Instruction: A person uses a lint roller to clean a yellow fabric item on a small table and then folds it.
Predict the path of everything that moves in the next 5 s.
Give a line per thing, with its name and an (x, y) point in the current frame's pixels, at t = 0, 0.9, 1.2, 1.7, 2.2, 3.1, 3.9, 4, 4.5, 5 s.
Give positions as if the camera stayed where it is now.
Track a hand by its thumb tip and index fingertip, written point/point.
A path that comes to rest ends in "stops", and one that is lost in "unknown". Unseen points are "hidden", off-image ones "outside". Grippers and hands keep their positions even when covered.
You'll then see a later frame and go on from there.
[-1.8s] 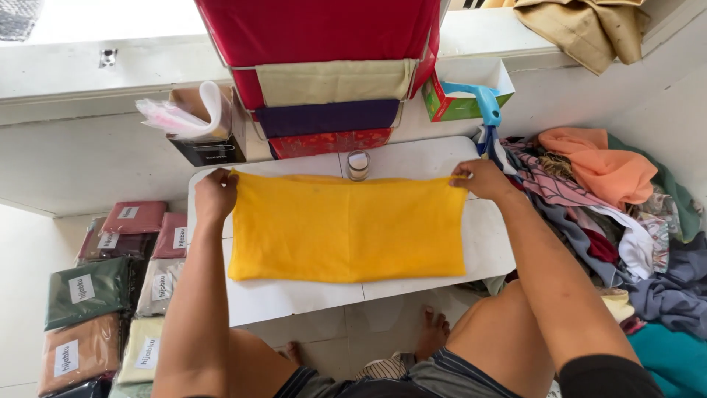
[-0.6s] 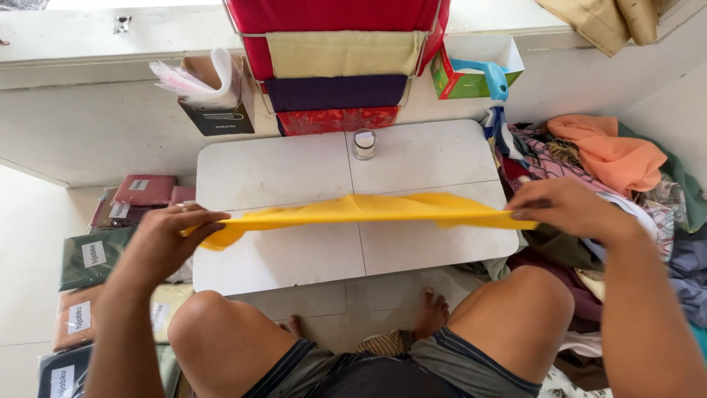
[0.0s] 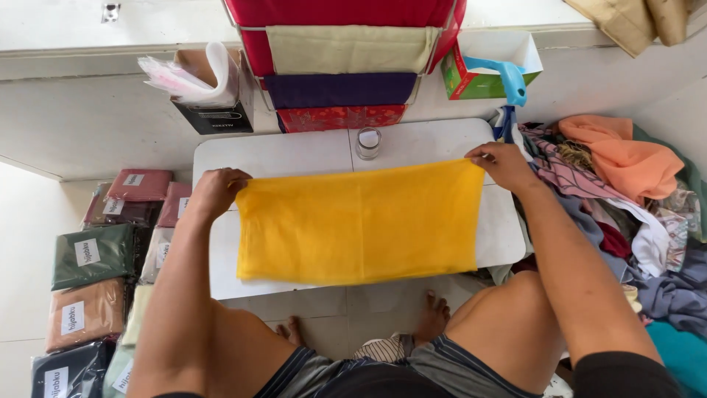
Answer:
yellow fabric: (359, 224) (356, 202) (347, 224) stops
blue lint roller: (497, 71) (497, 71) (497, 71) (497, 71) (497, 71) (497, 71) (513, 62) (511, 22) (353, 184) (437, 172)
left hand: (245, 186)/(249, 181) (251, 253)/(255, 226) (261, 263)/(263, 231) (267, 262)/(266, 218) (275, 250)/(264, 196) (254, 223)/(247, 196) (269, 242)/(264, 213) (268, 243)/(264, 213) (248, 256)/(259, 212) (255, 252)/(259, 213)
right hand: (472, 160)/(468, 156) (449, 243)/(448, 222) (448, 244)/(438, 207) (442, 245)/(436, 194) (435, 233)/(431, 176) (395, 242)/(392, 211) (526, 72)/(546, 47) (534, 61)/(550, 27) (377, 184)/(366, 174) (462, 172)/(449, 159)

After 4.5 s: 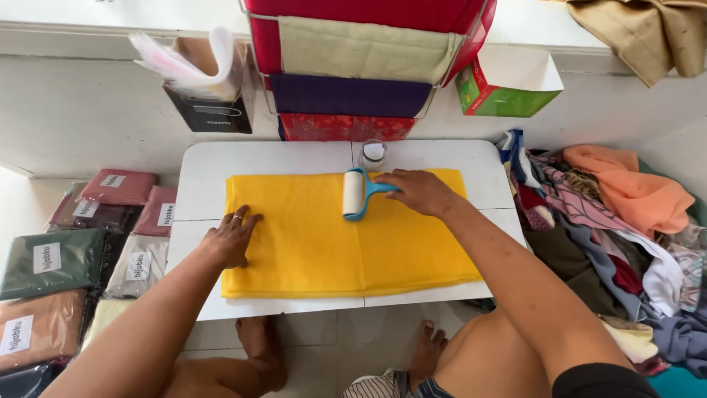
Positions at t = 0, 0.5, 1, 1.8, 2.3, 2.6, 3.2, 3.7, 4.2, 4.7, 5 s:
blue lint roller: (362, 192) (446, 187) (373, 197) (393, 187) (451, 193) (369, 210) (444, 213) (405, 217) (440, 227) (419, 245) (481, 247)
left hand: (242, 264)/(257, 217) (250, 259)/(257, 218) (249, 251)/(249, 207) (239, 259)/(242, 210) (238, 261)/(242, 213) (237, 263)/(243, 211) (233, 265)/(243, 213) (234, 264)/(240, 210) (236, 278)/(239, 216) stops
right hand: (387, 194)/(376, 183) (471, 188)/(459, 175) (398, 193)/(382, 181) (418, 186)/(401, 172) (477, 194)/(461, 178) (396, 208)/(379, 196) (472, 216)/(457, 201) (434, 224)/(418, 208) (472, 233)/(458, 216) (449, 252)/(433, 236) (513, 254)/(497, 237)

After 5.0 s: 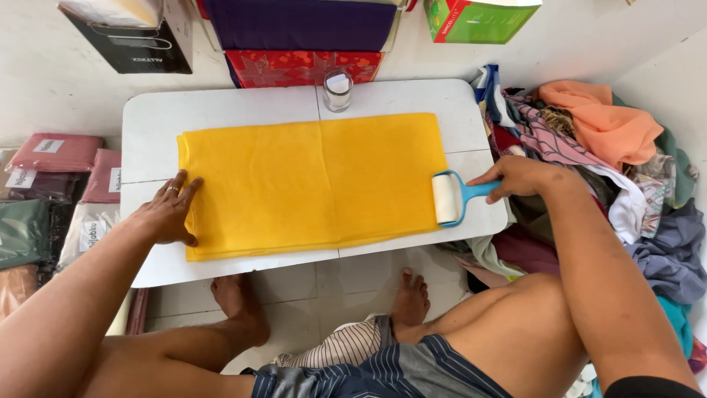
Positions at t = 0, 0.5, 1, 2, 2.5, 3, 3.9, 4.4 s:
blue lint roller: (455, 197) (356, 210) (451, 197) (249, 220) (231, 202) (223, 170) (254, 144) (187, 158)
left hand: (194, 245)/(197, 179) (191, 243)/(193, 178) (192, 249)/(198, 181) (184, 211)/(187, 167) (174, 204)/(183, 165) (165, 206)/(166, 177) (169, 206)/(161, 176) (172, 202)/(174, 169)
right hand: (487, 202)/(472, 186) (390, 217)/(372, 200) (490, 205)/(470, 188) (259, 217)/(257, 211) (262, 201)/(245, 187) (240, 165)/(230, 156) (270, 132)/(261, 126) (204, 149)/(192, 140)

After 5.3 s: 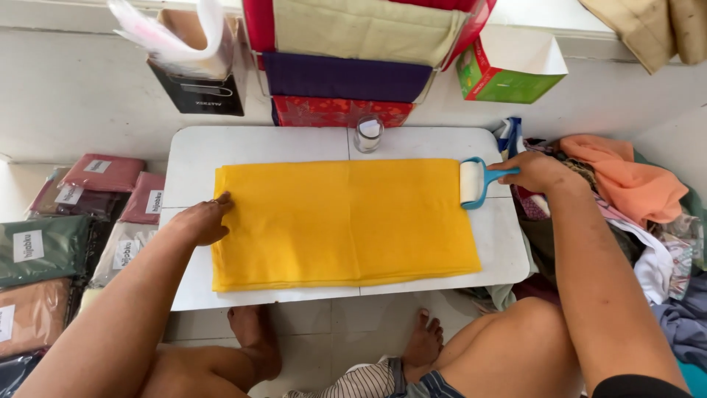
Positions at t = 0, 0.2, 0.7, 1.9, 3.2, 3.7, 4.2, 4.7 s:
blue lint roller: (477, 181) (451, 179) (369, 201) (433, 227) (492, 250) (324, 268) (233, 273) (308, 224)
left hand: (221, 230)/(229, 207) (222, 227)/(228, 207) (225, 234)/(230, 226) (234, 264)/(237, 258) (209, 279)/(211, 283) (221, 242)/(214, 228) (215, 231)/(217, 218) (210, 240)/(201, 215)
right hand: (500, 178)/(489, 167) (475, 179)/(463, 166) (393, 203)/(379, 189) (460, 231)/(446, 216) (531, 259)/(512, 240) (349, 266)/(334, 254) (262, 271)/(250, 258) (323, 223)/(317, 211)

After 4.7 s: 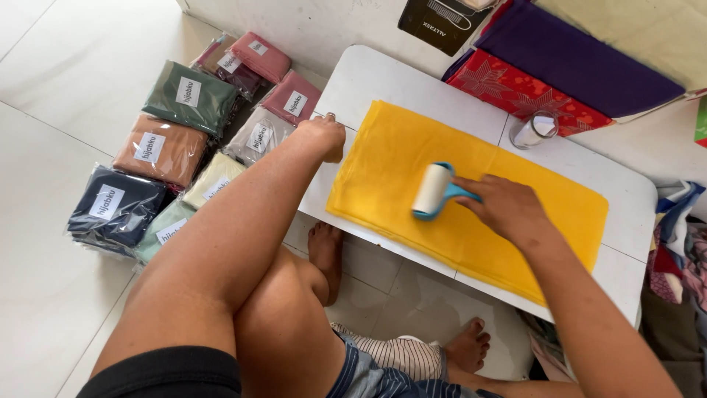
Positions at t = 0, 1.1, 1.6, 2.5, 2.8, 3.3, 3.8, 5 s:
blue lint roller: (440, 191) (403, 131) (450, 139) (509, 168) (610, 217) (509, 189) (576, 232) (591, 275)
left hand: (333, 160)/(333, 133) (341, 171)/(336, 129) (342, 152)/(350, 111) (351, 165)/(357, 134) (352, 158)/(354, 130) (367, 163)/(372, 143) (363, 163)/(366, 142) (361, 170)/(362, 156)
right hand: (459, 197)/(453, 183) (423, 131)/(414, 118) (471, 137)/(461, 127) (538, 180)/(529, 162) (638, 229)/(634, 209) (531, 200)/(526, 181) (603, 250)/(598, 229) (619, 293)/(614, 272)

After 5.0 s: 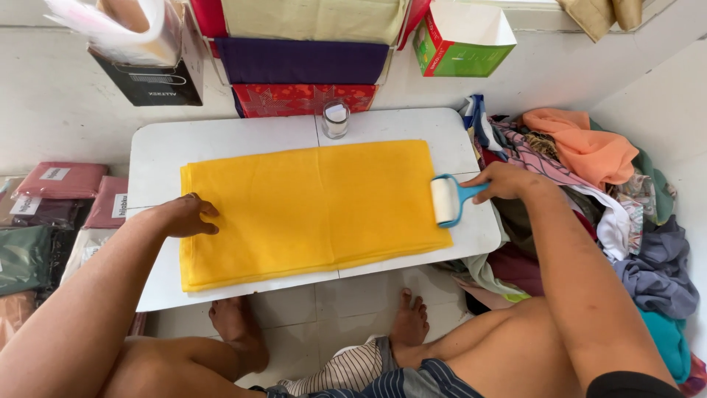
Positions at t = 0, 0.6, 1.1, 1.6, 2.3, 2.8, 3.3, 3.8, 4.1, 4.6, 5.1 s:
blue lint roller: (451, 199) (356, 218) (450, 209) (370, 236) (370, 229) (208, 268) (319, 189) (211, 205) (217, 188) (240, 176) (227, 172)
left hand: (213, 231)/(212, 217) (214, 253)/(217, 247) (214, 255)/(215, 250) (218, 269)/(218, 262) (195, 236)/(193, 230) (203, 225)/(202, 211) (196, 238)/(186, 222) (188, 242)/(174, 224) (194, 237)/(180, 216) (191, 232)/(182, 202) (200, 232)/(199, 202)
right hand: (473, 201)/(463, 187) (378, 218)/(361, 204) (471, 210)/(464, 198) (393, 238)/(381, 223) (393, 231)/(383, 215) (226, 267)/(215, 256) (337, 182)/(325, 174) (228, 200)/(218, 191) (237, 185)/(227, 172) (256, 169)/(244, 162) (252, 169)/(240, 156)

